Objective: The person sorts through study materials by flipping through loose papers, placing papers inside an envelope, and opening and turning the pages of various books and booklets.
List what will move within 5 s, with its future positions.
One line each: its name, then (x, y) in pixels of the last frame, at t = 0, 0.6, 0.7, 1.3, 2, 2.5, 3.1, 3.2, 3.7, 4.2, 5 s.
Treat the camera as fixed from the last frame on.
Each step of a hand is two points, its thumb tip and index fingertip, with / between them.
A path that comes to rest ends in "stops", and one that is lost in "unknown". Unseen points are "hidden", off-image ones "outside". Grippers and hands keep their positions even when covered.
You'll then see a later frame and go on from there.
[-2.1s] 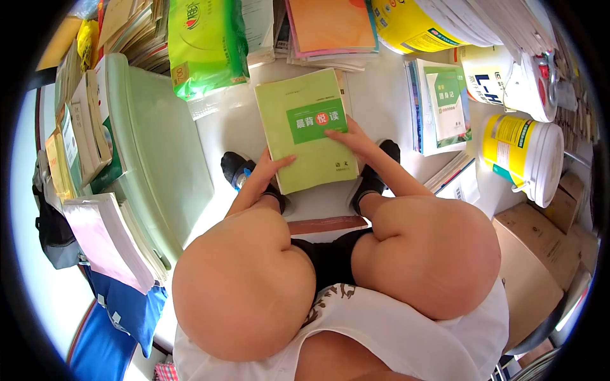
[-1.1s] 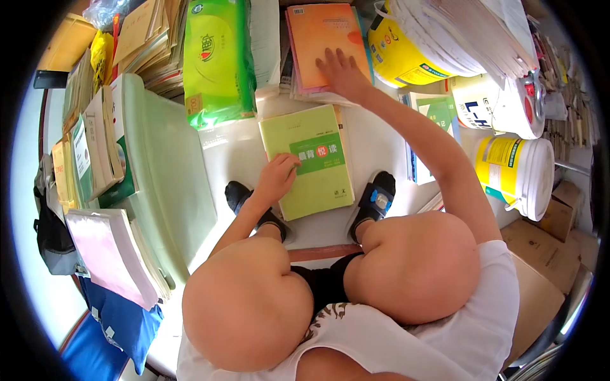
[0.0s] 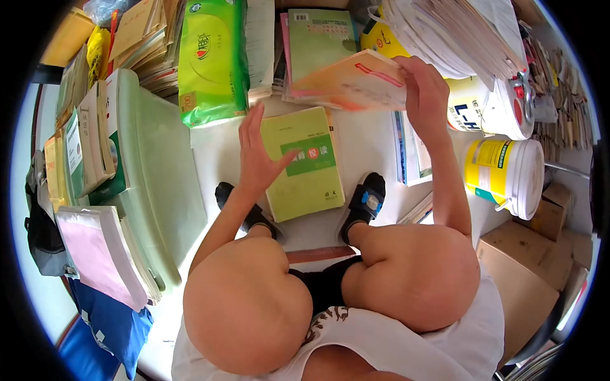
orange exam workbook: (351, 82) (297, 149) (302, 157) (298, 165) stops
pale green exam workbook: (322, 44) (322, 44) (322, 44) (322, 44) (322, 44) (322, 44) (322, 44) (322, 44) (322, 44) (321, 51) (317, 61)
left hand: (288, 143)/(264, 105) (275, 153)/(275, 142) (277, 165)/(278, 153) (275, 179)/(270, 179) (271, 174)/(256, 162) (278, 169)/(257, 156) (278, 165)/(255, 150) (278, 165)/(256, 149) (279, 168)/(278, 148) (279, 168)/(280, 152) (278, 166)/(269, 144)
right hand: (408, 70)/(400, 59) (335, 132)/(336, 124) (329, 144)/(331, 136) (327, 149)/(331, 139) (328, 149)/(336, 145) (325, 154)/(333, 146) (326, 155)/(334, 151) (326, 155)/(335, 149) (325, 81)/(329, 57) (325, 88)/(320, 64) (349, 79)/(332, 68)

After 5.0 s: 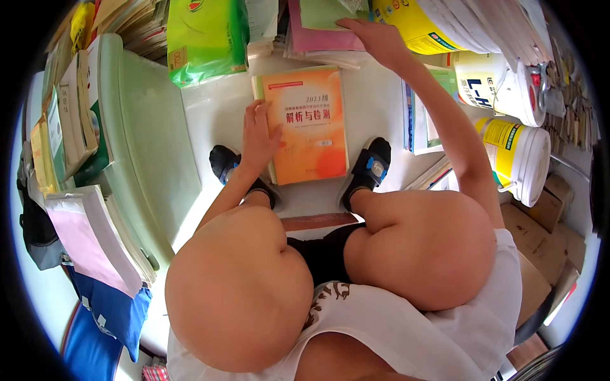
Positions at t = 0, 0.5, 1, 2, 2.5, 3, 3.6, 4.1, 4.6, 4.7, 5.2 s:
orange exam workbook: (306, 125) (306, 125) (306, 125) (306, 125) hidden hidden hidden (326, 127) (333, 136) (334, 134) hidden
pale green exam workbook: (335, 10) (350, 106) (319, 111) (312, 123) (307, 123) (312, 122) (321, 125) (328, 120) (334, 130) (335, 129) (316, 117)
left hand: (279, 126)/(270, 102) (304, 113)/(309, 88) (288, 114)/(293, 109) (265, 133)/(263, 125) (270, 132)/(267, 119) (278, 121)/(272, 118) (296, 120)/(290, 112) (308, 128)/(309, 115) (306, 136)/(313, 117) (306, 134)/(315, 118) (299, 129)/(295, 119)
right hand: (362, 36)/(344, 23) (410, 102)/(396, 81) (358, 105)/(354, 98) (351, 118)/(352, 110) (342, 121)/(344, 113) (346, 123)/(348, 115) (345, 122)/(350, 115) (351, 121)/(352, 107) (343, 122)/(339, 117) (345, 123)/(340, 119) (334, 127)/(334, 111)

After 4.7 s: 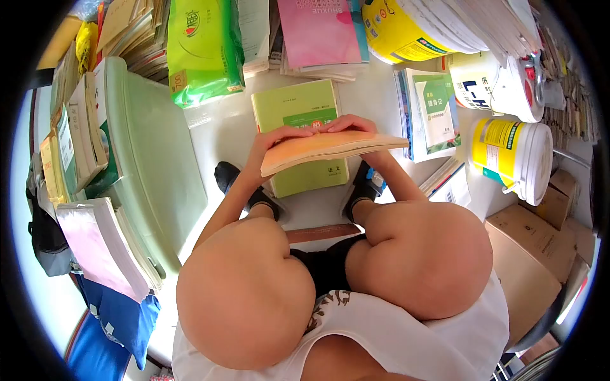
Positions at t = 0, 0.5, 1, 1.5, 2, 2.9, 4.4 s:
pale green exam workbook: (328, 142) (312, 131) (303, 139) stops
pink exam workbook: (318, 29) (318, 29) (318, 29) (317, 20) (357, 86) (303, 140) (300, 143)
left hand: (300, 149)/(308, 132) (295, 143)/(292, 134) (278, 146)/(272, 135) (292, 156)/(299, 136) (298, 129)/(270, 83) (276, 146)/(275, 136) (284, 141)/(285, 141)
right hand: (337, 135)/(332, 132) (329, 140)/(329, 124) (343, 76)/(347, 58) (338, 54)/(325, 44) (407, 45)/(386, 41) (328, 123)/(328, 117) (328, 135)/(328, 131)

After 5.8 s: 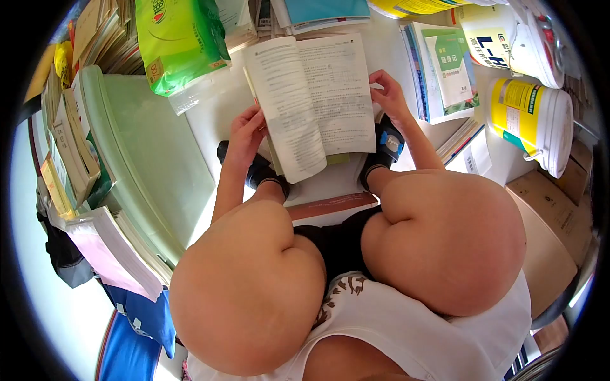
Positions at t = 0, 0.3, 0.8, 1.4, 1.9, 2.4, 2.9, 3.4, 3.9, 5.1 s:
pink exam workbook: (310, 103) (321, 100) (304, 102) (324, 98) (313, 99) (316, 99) (323, 98) (309, 99) stops
left hand: (260, 109)/(268, 108) (283, 104)/(287, 103) (246, 116)/(252, 116) (283, 97)/(289, 95) (266, 105)/(276, 103) (270, 100)/(278, 99) (282, 99)/(290, 98) (248, 102)/(254, 99) (238, 108)/(243, 106) (238, 106)/(246, 105)
right hand: (366, 87)/(365, 78) (375, 74)/(361, 79) (366, 82)/(360, 83) (373, 76)/(363, 77) (366, 84)/(367, 78) (378, 74)/(367, 78) (375, 75)/(361, 81) (366, 83)/(366, 80) (377, 82)/(367, 80) (373, 78)/(362, 73)

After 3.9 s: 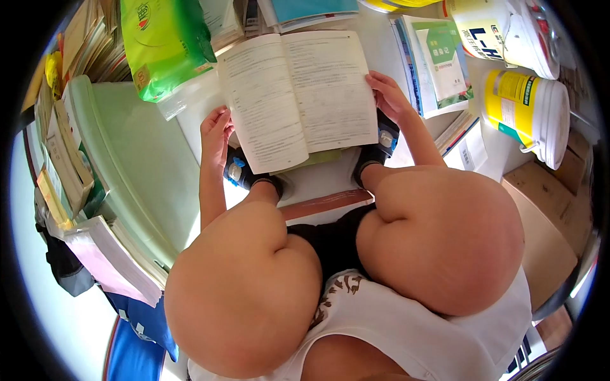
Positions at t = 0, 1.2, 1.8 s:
pink exam workbook: (296, 97) (299, 96) (314, 96)
left hand: (227, 111)/(232, 108) (227, 108)/(235, 107) (243, 113)/(248, 109)
right hand: (367, 78)/(357, 76) (362, 74)/(350, 69) (389, 72)/(376, 64)

